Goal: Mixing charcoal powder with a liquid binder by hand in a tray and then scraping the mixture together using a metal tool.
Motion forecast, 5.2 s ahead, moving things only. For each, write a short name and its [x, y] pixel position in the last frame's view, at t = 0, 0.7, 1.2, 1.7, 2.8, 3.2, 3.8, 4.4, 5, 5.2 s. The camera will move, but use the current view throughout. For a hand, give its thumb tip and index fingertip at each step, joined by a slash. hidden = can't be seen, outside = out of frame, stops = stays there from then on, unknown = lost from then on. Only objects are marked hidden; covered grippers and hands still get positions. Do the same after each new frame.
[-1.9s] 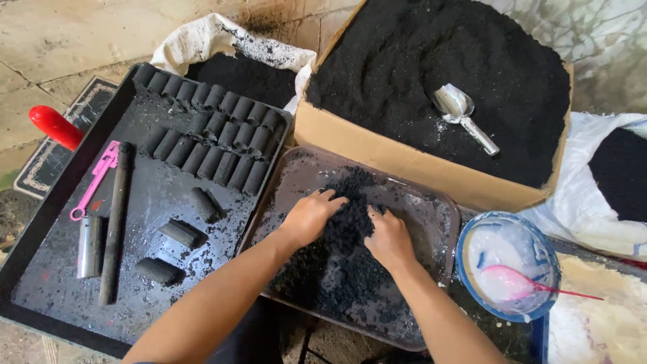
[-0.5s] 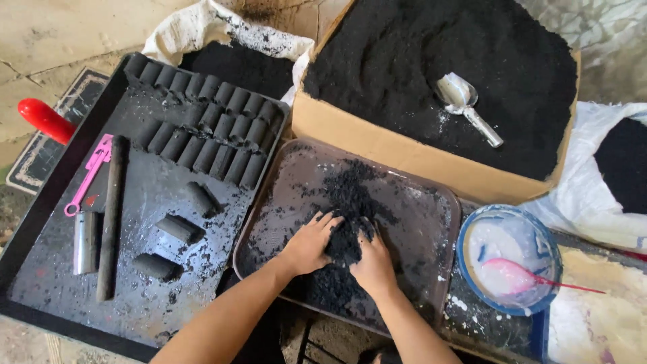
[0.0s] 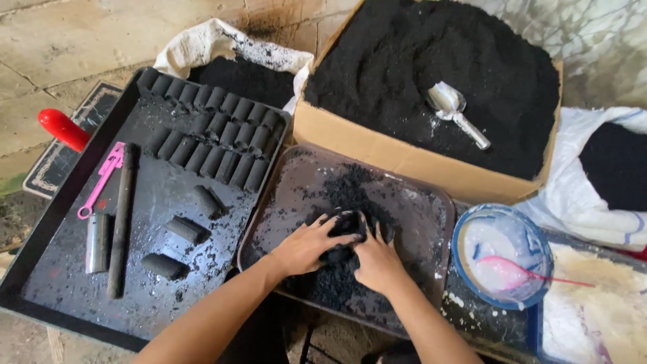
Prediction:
damp black charcoal mixture: [344, 241] [343, 239] [340, 236] [339, 237] [344, 242] [346, 236] [342, 234] [342, 235] [340, 230] [349, 225]
left hand: [322, 261]/[353, 238] [316, 259]/[338, 233] [313, 256]/[339, 234] [306, 237]/[295, 240] [328, 225]/[345, 202] [326, 278]/[348, 216] [319, 211]/[335, 188] [316, 214]/[332, 201] [318, 240]/[322, 198] [321, 204]/[315, 172]
right hand: [357, 272]/[352, 243] [364, 277]/[349, 251] [359, 274]/[345, 249] [381, 262]/[382, 240] [372, 235]/[369, 212] [369, 272]/[353, 229] [383, 231]/[381, 208] [372, 237]/[366, 211] [378, 264]/[375, 238] [392, 232]/[400, 208]

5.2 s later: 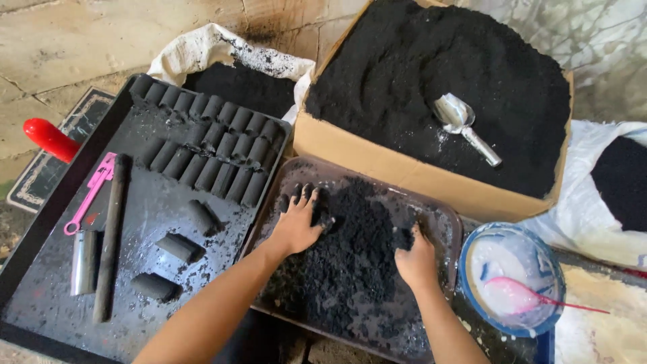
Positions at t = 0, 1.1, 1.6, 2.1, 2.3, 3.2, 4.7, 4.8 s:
damp black charcoal mixture: [352, 248] [335, 251] [343, 258] [343, 257] [341, 259] [339, 245] [344, 246] [345, 252]
left hand: [323, 226]/[317, 190] [324, 226]/[330, 196] [334, 221]/[331, 196] [340, 204]/[342, 184] [353, 208]/[357, 193] [307, 287]/[326, 220] [317, 240]/[300, 206] [312, 227]/[296, 195]
right hand: [398, 255]/[406, 229] [360, 238]/[344, 217] [363, 232]/[374, 227] [378, 226]/[387, 218] [362, 226]/[359, 205] [348, 298]/[345, 241] [376, 265]/[377, 254] [403, 263]/[406, 242]

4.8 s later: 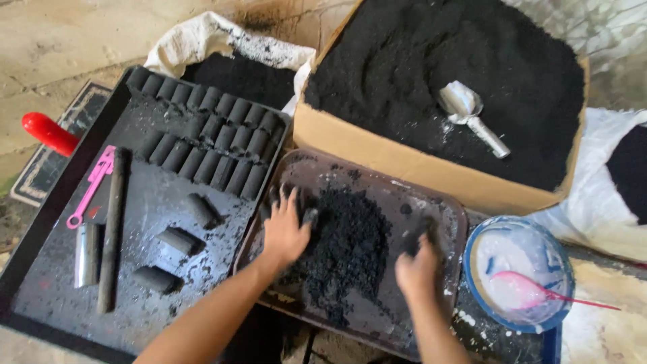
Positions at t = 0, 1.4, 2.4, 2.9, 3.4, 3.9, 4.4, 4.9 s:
damp black charcoal mixture: [346, 245] [336, 239] [337, 242] [338, 240] [316, 241] [342, 238] [346, 239] [353, 239]
left hand: [311, 220]/[295, 188] [294, 237]/[294, 198] [266, 210]/[271, 175] [257, 203]/[268, 166] [285, 287]/[287, 214] [319, 281]/[327, 209] [325, 261]/[339, 241] [346, 262]/[349, 216]
right hand: [405, 256]/[409, 235] [311, 290]/[302, 251] [271, 294]/[271, 259] [261, 265]/[268, 226] [326, 263]/[342, 230] [363, 280]/[373, 233] [376, 286]/[381, 258] [364, 271]/[353, 251]

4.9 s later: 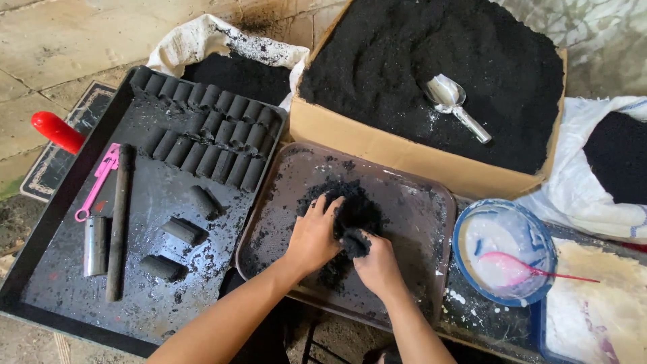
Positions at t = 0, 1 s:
left hand: [340, 241]/[341, 198] [319, 268]/[341, 237]
right hand: [357, 250]/[346, 232] [374, 245]/[371, 232]

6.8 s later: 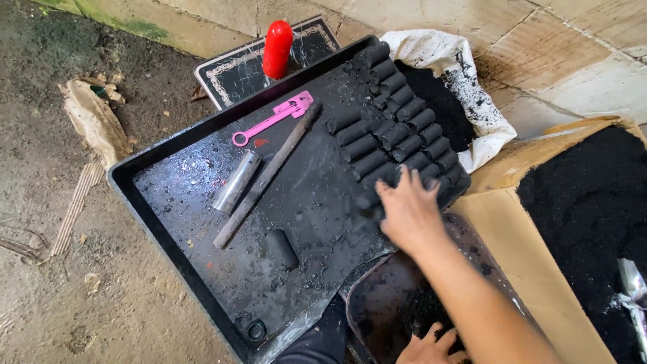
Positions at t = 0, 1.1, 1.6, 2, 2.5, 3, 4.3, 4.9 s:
damp black charcoal mixture: [437, 308] hidden hidden hidden [440, 302] [441, 303] [502, 351] [502, 363]
cylindrical charcoal briquette: [374, 197] [410, 206] stops
cylindrical charcoal briquette: [281, 249] [281, 249] [282, 242] [352, 192] [388, 171] [383, 183] [413, 202] [413, 202]
right hand: [385, 223]/[376, 181] [300, 249]/[315, 218] [283, 258]/[295, 226] [348, 213]/[354, 179] [390, 173]/[380, 167] [407, 177]/[378, 167] outside outside

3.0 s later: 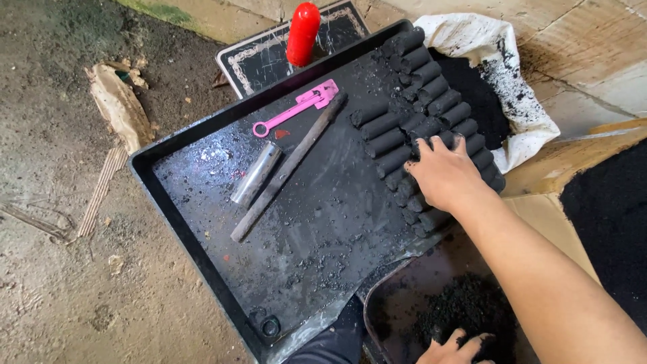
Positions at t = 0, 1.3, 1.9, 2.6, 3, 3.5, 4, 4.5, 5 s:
damp black charcoal mixture: [467, 315] outside outside outside outside outside outside outside outside
cylindrical charcoal briquette: [412, 183] [441, 202] stops
left hand: outside/[496, 361] outside outside outside outside outside outside outside outside
right hand: [441, 178]/[408, 166] outside outside outside outside outside outside outside outside

